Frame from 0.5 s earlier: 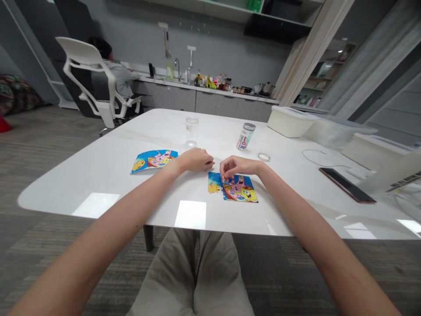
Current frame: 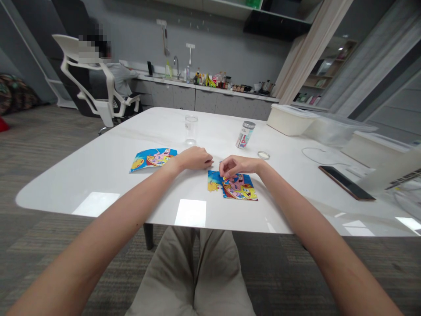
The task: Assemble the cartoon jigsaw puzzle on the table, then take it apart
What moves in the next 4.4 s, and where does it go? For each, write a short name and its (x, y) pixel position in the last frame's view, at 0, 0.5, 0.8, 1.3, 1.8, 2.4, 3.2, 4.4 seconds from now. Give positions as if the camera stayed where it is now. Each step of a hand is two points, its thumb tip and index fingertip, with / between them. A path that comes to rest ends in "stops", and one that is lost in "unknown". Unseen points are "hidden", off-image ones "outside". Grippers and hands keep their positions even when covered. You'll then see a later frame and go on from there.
blue and red puzzle piece: (222, 178) (219, 192) (219, 193) (218, 192) (217, 197) stops
left hand: (210, 163)/(203, 164) (211, 164)/(204, 165) (211, 163)/(204, 164) (209, 155)/(201, 159) (210, 186)/(201, 190) (213, 196)/(204, 203) (211, 196)/(209, 200) (200, 183)/(204, 184)
right hand: (225, 180)/(223, 178) (219, 189)/(218, 188) (219, 189)/(218, 188) (218, 188)/(214, 189) (221, 178)/(219, 183) (224, 174)/(222, 179) (222, 178)/(221, 184) (258, 161)/(253, 158)

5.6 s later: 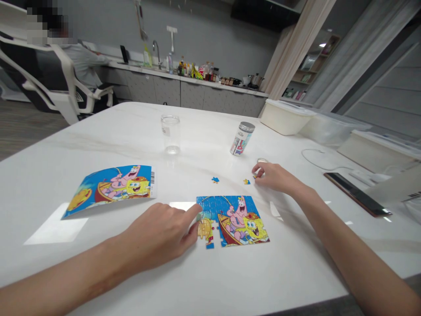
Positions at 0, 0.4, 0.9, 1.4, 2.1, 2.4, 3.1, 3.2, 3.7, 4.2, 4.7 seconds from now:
yellow, red and blue puzzle piece: (255, 176) (251, 179) (234, 187) (208, 216) (208, 216) (212, 217) (214, 218) (216, 219) (217, 226) (217, 229) (220, 230)
left hand: (192, 221)/(194, 214) (191, 225)/(193, 222) (194, 225)/(195, 222) (214, 226)/(203, 228) (214, 231)/(201, 235) (213, 238)/(203, 243) (193, 237)/(192, 240) (192, 238)/(196, 238) (189, 242)/(199, 242) stops
right hand: (258, 180)/(253, 174) (254, 183)/(249, 179) (231, 185)/(231, 186) (208, 213)/(215, 216) (208, 216)/(214, 218) (212, 214)/(212, 211) (216, 214)/(211, 216) (218, 215)/(214, 217) (221, 222)/(216, 225) (222, 229)/(217, 227) (224, 235)/(221, 228)

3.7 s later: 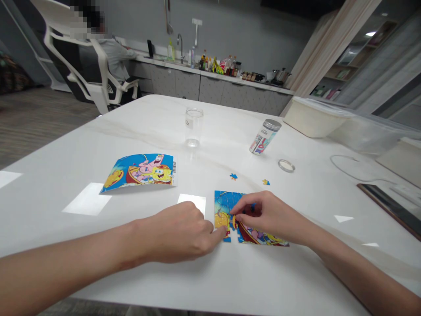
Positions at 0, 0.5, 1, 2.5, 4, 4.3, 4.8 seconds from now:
right hand: (239, 217)/(232, 220) (240, 224)/(235, 222) (241, 231)/(238, 224) (235, 212)/(235, 216) (236, 215)/(234, 217) (237, 220)/(235, 222) (238, 218)/(235, 221)

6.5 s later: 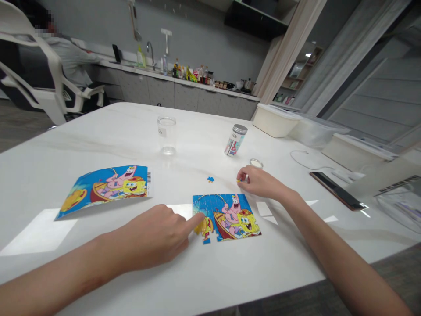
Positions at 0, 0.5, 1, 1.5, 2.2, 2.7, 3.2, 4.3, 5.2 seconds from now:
yellow and blue puzzle piece: (239, 180) (237, 182) (222, 196) (223, 189) hidden hidden hidden (223, 183) (223, 183)
blue puzzle piece: (210, 179) (210, 179) (210, 179) (210, 179) (211, 179) (215, 182) (213, 197) (204, 214) (206, 213)
left hand: (182, 229)/(194, 223) (182, 222)/(191, 216) (181, 223)/(187, 219) (183, 223)/(188, 218) (186, 226)/(188, 223) (185, 224)/(189, 223) (183, 226)/(189, 224) (201, 216)/(198, 221) (208, 221)/(194, 225)
right hand: (240, 184)/(239, 183) (239, 182)/(237, 180) (223, 199)/(223, 197) (224, 188)/(224, 187) (213, 183)/(205, 181) (215, 186)/(209, 182) (216, 196)/(213, 197) (204, 223)/(207, 212) (205, 218)/(197, 213)

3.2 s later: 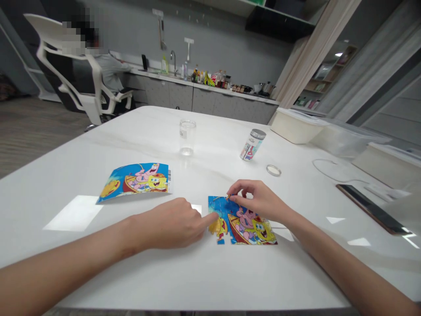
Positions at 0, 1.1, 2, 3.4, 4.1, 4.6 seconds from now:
blue puzzle piece: (228, 198) (220, 213) (222, 213) (230, 242) stops
left hand: (198, 223)/(204, 222) (217, 216)/(213, 220) (224, 221)/(210, 223) (209, 249)/(220, 255) (207, 248)/(216, 255) (209, 248)/(215, 256)
right hand: (232, 198)/(229, 199) (220, 222)/(223, 212) (221, 218)/(213, 212) (232, 246)/(228, 248) (231, 240)/(225, 244) (233, 242)/(225, 247)

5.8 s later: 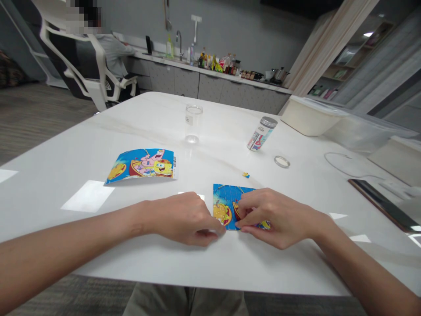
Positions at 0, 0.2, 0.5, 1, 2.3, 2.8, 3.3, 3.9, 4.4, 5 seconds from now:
yellow and blue puzzle piece: (246, 175) (246, 175) (246, 175) (246, 175) (244, 180) (247, 183) (227, 207) (219, 225) stops
left hand: (211, 234)/(219, 239) (210, 233)/(219, 236) (209, 233)/(218, 237) (209, 233)/(218, 237) (213, 201)/(219, 199) (212, 199)/(217, 198) (220, 207)/(219, 201) (211, 220)/(216, 230) (208, 222)/(210, 228) (210, 219)/(213, 224)
right hand: (245, 230)/(241, 237) (244, 230)/(244, 238) (242, 229)/(234, 235) (242, 233)/(243, 241) (250, 183)/(244, 181) (249, 185)/(247, 184) (230, 209)/(232, 208) (226, 219)/(226, 220) (232, 225)/(221, 229) (233, 232)/(225, 239)

